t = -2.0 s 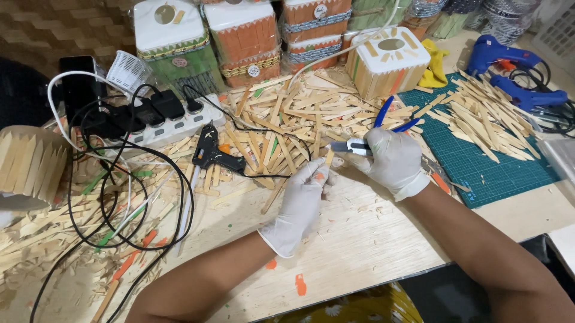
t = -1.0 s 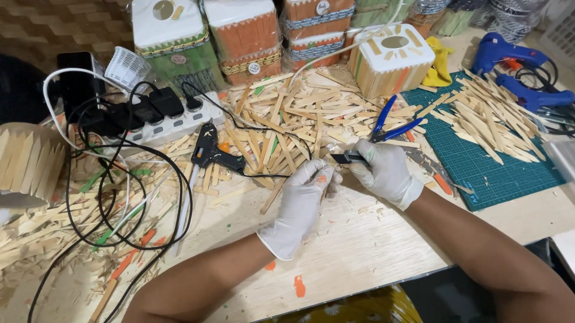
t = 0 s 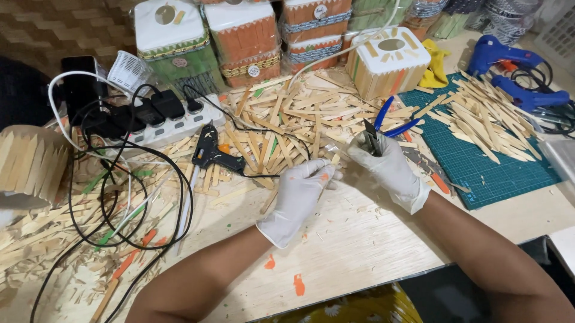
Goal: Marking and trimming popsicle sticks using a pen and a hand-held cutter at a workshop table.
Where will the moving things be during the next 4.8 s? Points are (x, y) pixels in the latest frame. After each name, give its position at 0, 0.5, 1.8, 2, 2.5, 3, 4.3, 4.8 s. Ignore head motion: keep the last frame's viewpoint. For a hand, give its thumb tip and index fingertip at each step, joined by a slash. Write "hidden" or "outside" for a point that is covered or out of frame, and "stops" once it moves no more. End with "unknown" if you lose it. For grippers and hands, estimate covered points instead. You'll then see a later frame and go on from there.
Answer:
utility knife with snap-off blade: (373, 141) (376, 135) (365, 138) (392, 120) (523, 94) (364, 103) (330, 117) (325, 132)
wooden popsicle stick: (330, 170) (335, 168) (336, 160) (358, 143) hidden hidden hidden hidden
left hand: (334, 169)/(333, 163) (334, 171)/(331, 163) (332, 173)/(332, 165) (335, 174)/(335, 160) (315, 161)/(318, 148) (343, 182)/(349, 181) (346, 192)/(348, 187) (306, 149)/(295, 138)
right hand: (346, 151)/(351, 151) (336, 151)/(342, 147) (344, 150)/(347, 152) (367, 129)/(373, 139) (514, 109)/(519, 101) (356, 110)/(357, 110) (339, 130)/(340, 115) (304, 151)/(298, 147)

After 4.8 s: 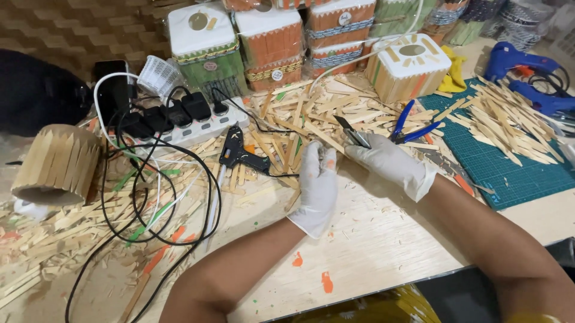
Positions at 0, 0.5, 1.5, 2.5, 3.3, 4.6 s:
utility knife with snap-off blade: (354, 135) (368, 120) (348, 143) (379, 113) (355, 148) (399, 115)
wooden popsicle stick: (327, 139) (319, 149) (329, 154) (354, 181) (336, 162) (346, 159)
left hand: (331, 152)/(320, 142) (321, 148)/(331, 148) (331, 148)/(341, 156) (353, 179)/(354, 202) (340, 154)/(350, 160) (351, 170)/(359, 179)
right hand: (333, 153)/(325, 150) (358, 132)/(363, 141) (351, 149)/(357, 145) (377, 125)/(384, 119) (359, 151)/(367, 149) (394, 115)/(397, 118)

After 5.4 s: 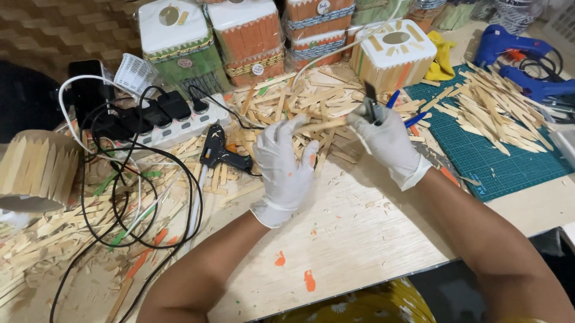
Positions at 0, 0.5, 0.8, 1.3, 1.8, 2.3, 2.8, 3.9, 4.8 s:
utility knife with snap-off blade: (372, 108) (336, 142) (343, 124) (334, 138) (333, 144) (368, 100) (354, 129) (334, 149) (358, 124)
wooden popsicle stick: (323, 125) (291, 135) (302, 138) (308, 153) (314, 162) (337, 184) (320, 156) (318, 172) (329, 160)
left hand: (312, 139)/(303, 123) (292, 133)/(285, 128) (303, 145)/(313, 147) (309, 150)/(315, 159) (318, 159)/(312, 170) (335, 190)/(333, 208) (311, 155)/(327, 158) (319, 164)/(320, 171) (325, 167)/(331, 162)
right hand: (343, 121)/(349, 120) (311, 150)/(317, 152) (341, 130)/(345, 142) (331, 147)/(343, 139) (327, 148)/(345, 141) (364, 101)/(374, 108) (348, 135)/(361, 130) (324, 152)/(344, 140) (329, 148)/(336, 142)

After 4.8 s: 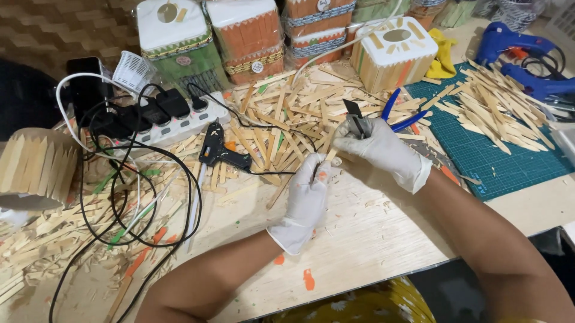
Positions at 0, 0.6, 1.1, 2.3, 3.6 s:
utility knife with snap-off blade: (358, 123) (464, 64) (528, 60) (467, 67) (416, 82)
wooden popsicle stick: (329, 159) (433, 87) hidden hidden hidden
left hand: (325, 166)/(331, 161) (309, 160)/(316, 150) (312, 160)/(322, 150) (330, 107)/(311, 105) (253, 104)/(255, 101)
right hand: (329, 147)/(336, 142) (455, 71)/(448, 68) (537, 79)/(534, 50) (451, 69)/(455, 75) (420, 81)/(381, 104)

